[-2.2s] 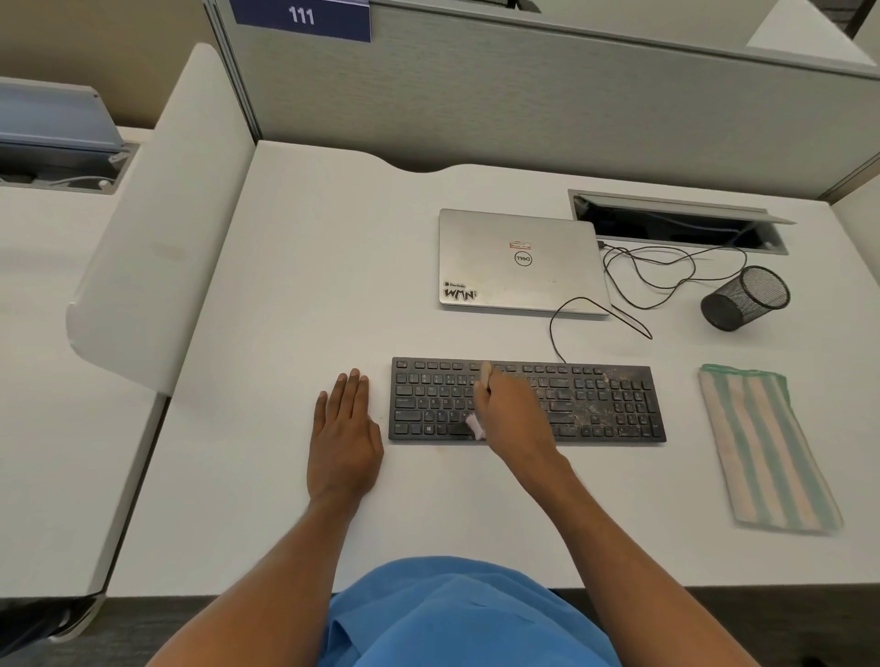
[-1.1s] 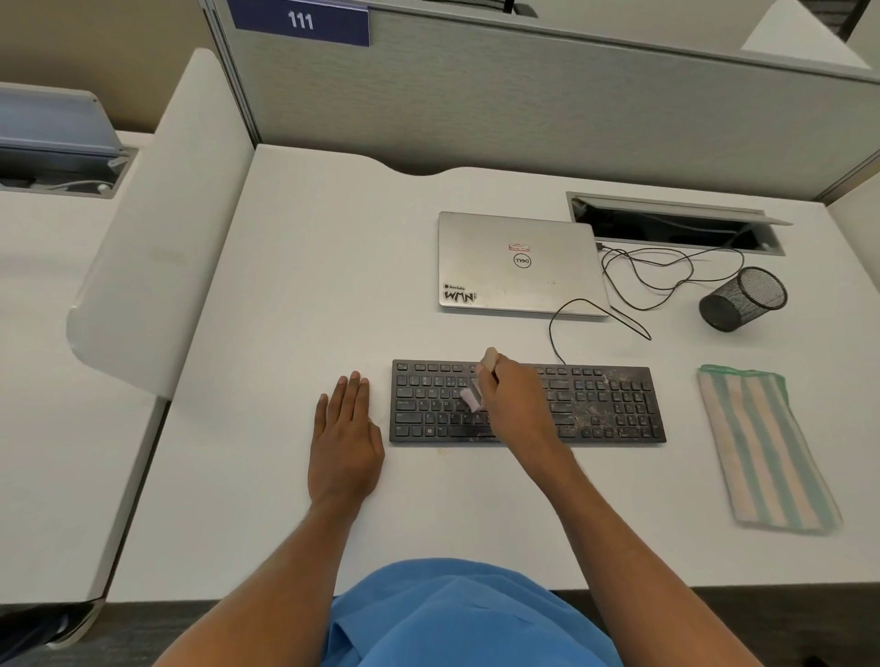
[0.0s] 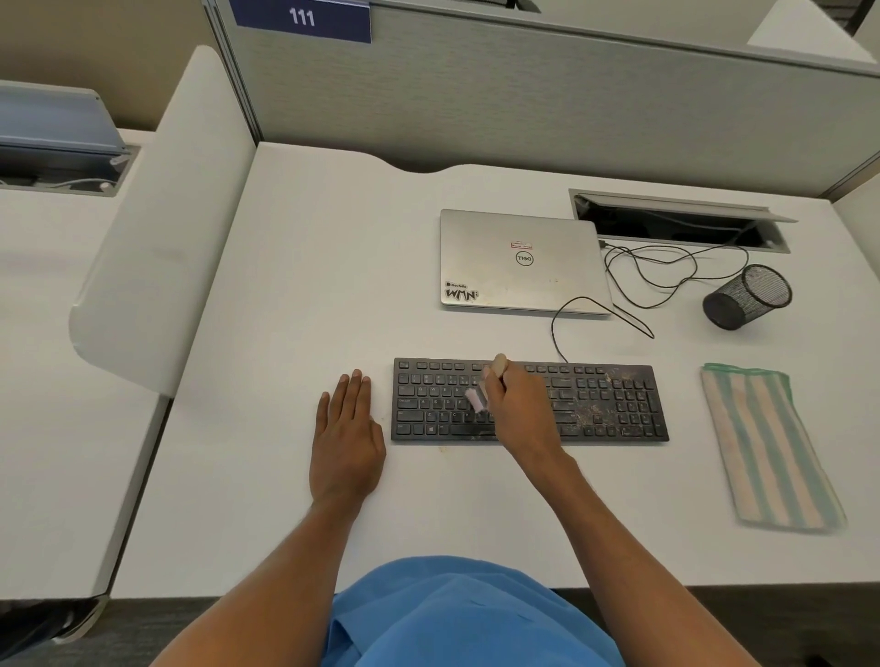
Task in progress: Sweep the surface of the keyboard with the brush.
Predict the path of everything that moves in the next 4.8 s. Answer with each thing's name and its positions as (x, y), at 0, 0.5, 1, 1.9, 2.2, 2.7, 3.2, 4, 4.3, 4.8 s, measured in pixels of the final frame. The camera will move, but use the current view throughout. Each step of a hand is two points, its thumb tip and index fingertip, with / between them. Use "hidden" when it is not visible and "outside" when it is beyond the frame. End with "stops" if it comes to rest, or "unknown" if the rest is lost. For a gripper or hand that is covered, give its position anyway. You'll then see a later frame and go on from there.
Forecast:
small wooden-handled brush: (484, 388) (457, 413) (524, 422) (447, 419) (469, 416) (429, 400) (496, 392) (513, 379) (468, 356) (483, 338)
right hand: (493, 367)/(492, 401) (464, 400)/(472, 429) (524, 413)/(521, 441) (446, 419)/(441, 427) (479, 414)/(470, 429) (430, 399)/(430, 414) (496, 386)/(475, 388) (514, 369)/(505, 382) (477, 351)/(470, 364) (485, 330)/(476, 330)

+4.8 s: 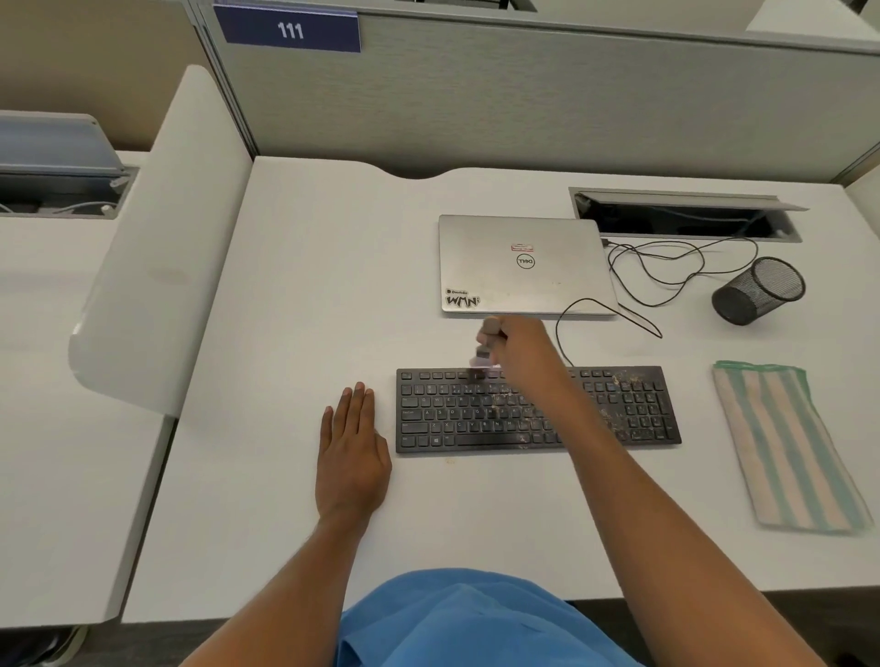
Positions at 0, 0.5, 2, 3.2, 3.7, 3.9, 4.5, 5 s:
small wooden-handled brush: (485, 347) (535, 352) (508, 351) (497, 379) (497, 366) (480, 368) (469, 379) (512, 376)
right hand: (487, 339)/(478, 339) (535, 339)/(526, 336) (517, 334)/(515, 358) (502, 357)/(506, 382) (502, 349)/(506, 373) (485, 352)/(489, 377) (475, 370)/(469, 384) (511, 365)/(506, 379)

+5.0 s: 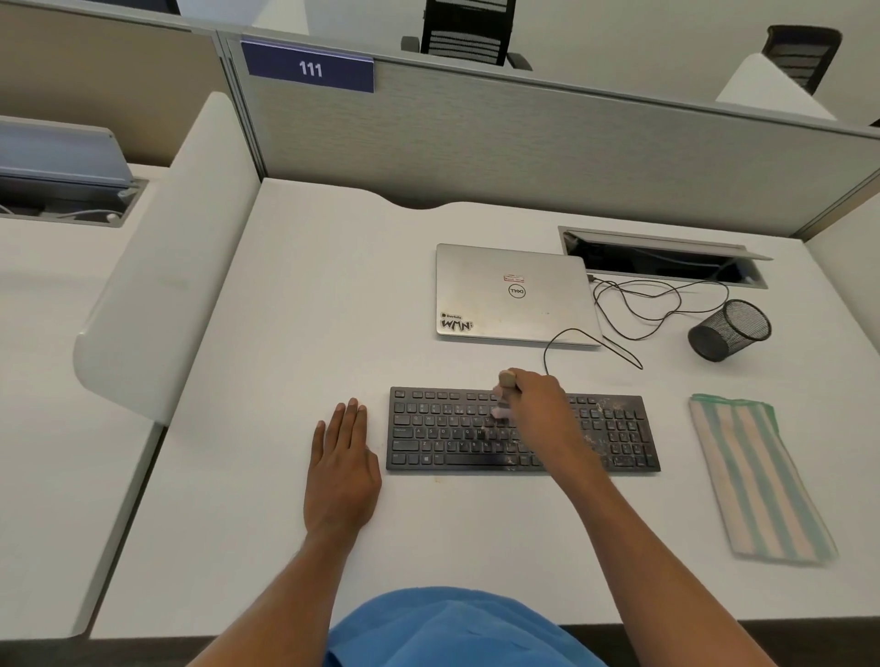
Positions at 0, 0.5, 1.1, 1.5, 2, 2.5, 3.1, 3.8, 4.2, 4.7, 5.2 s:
small wooden-handled brush: (503, 396) (495, 409) (505, 396) (503, 408) (496, 406) (491, 390) (507, 392) (493, 387) (479, 401) stops
right hand: (502, 386)/(497, 399) (497, 382)/(497, 410) (507, 382)/(509, 404) (504, 390)/(510, 410) (500, 383)/(503, 406) (496, 373)/(496, 395) (516, 393)/(500, 378) (508, 396)/(485, 388) (489, 394)/(476, 397) (488, 384)/(487, 408) (485, 391)/(489, 419)

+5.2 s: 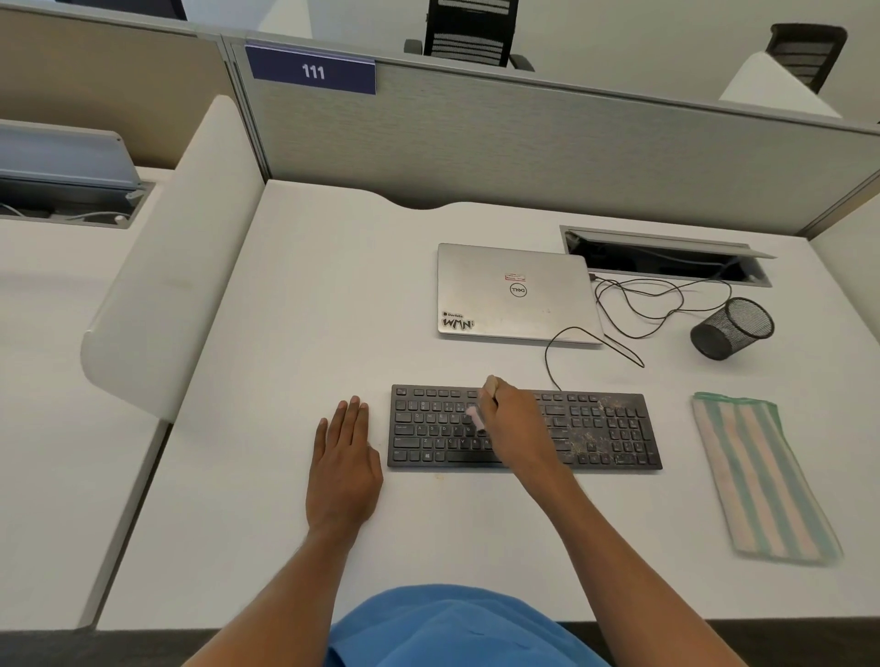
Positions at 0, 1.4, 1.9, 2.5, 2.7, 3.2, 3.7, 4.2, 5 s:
small wooden-handled brush: (483, 403) (491, 411) (492, 420) (494, 434) (495, 430) (500, 426) (482, 424) (487, 406) (479, 410)
right hand: (485, 388)/(488, 415) (498, 395)/(500, 421) (494, 410)/(494, 426) (508, 438)/(493, 434) (503, 427)/(493, 431) (512, 420)/(505, 429) (487, 416)/(484, 433) (493, 394)/(488, 402) (489, 396)/(484, 409)

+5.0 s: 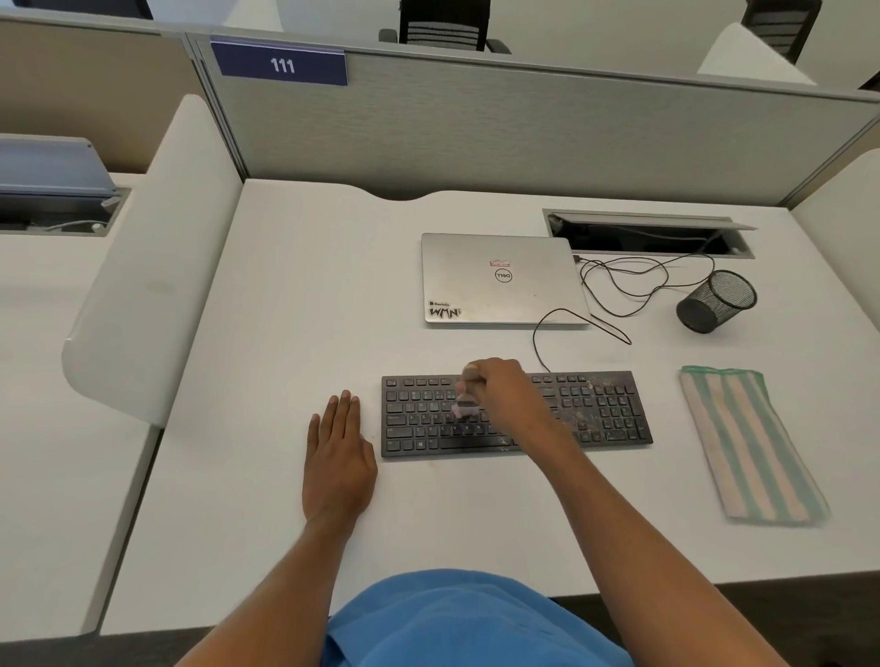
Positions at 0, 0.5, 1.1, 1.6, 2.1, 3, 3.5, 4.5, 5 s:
small wooden-handled brush: (467, 395) (481, 383) (486, 399) (482, 393) (488, 404) (496, 420) (490, 409) (435, 433) (510, 425)
right hand: (477, 381)/(472, 394) (483, 363)/(484, 389) (492, 376)/(497, 406) (487, 369)/(489, 400) (493, 379)/(497, 406) (501, 387)/(506, 420) (492, 383)/(495, 414) (437, 426)/(436, 446) (509, 424)/(498, 437)

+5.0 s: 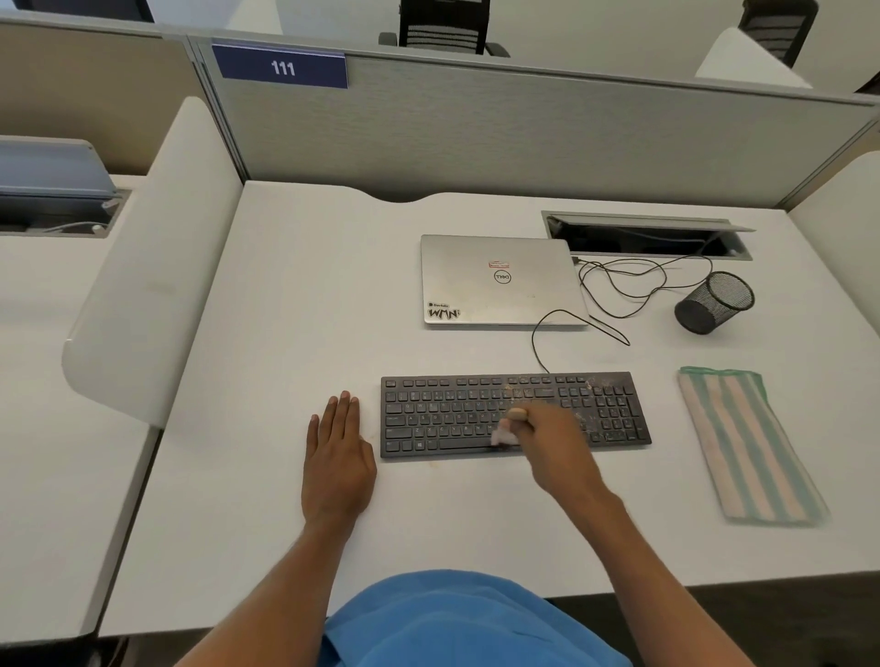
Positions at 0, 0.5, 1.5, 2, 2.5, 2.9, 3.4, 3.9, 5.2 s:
small wooden-handled brush: (509, 425) (527, 435) (487, 371) (490, 366) (505, 365) (503, 372) (504, 367) (503, 364) (505, 393)
right hand: (508, 425)/(498, 438) (532, 430)/(520, 443) (493, 363)/(486, 372) (494, 357)/(487, 366) (514, 347)/(512, 365) (513, 351)/(512, 377) (514, 353)/(516, 376) (515, 351)/(516, 378) (518, 365)/(517, 401)

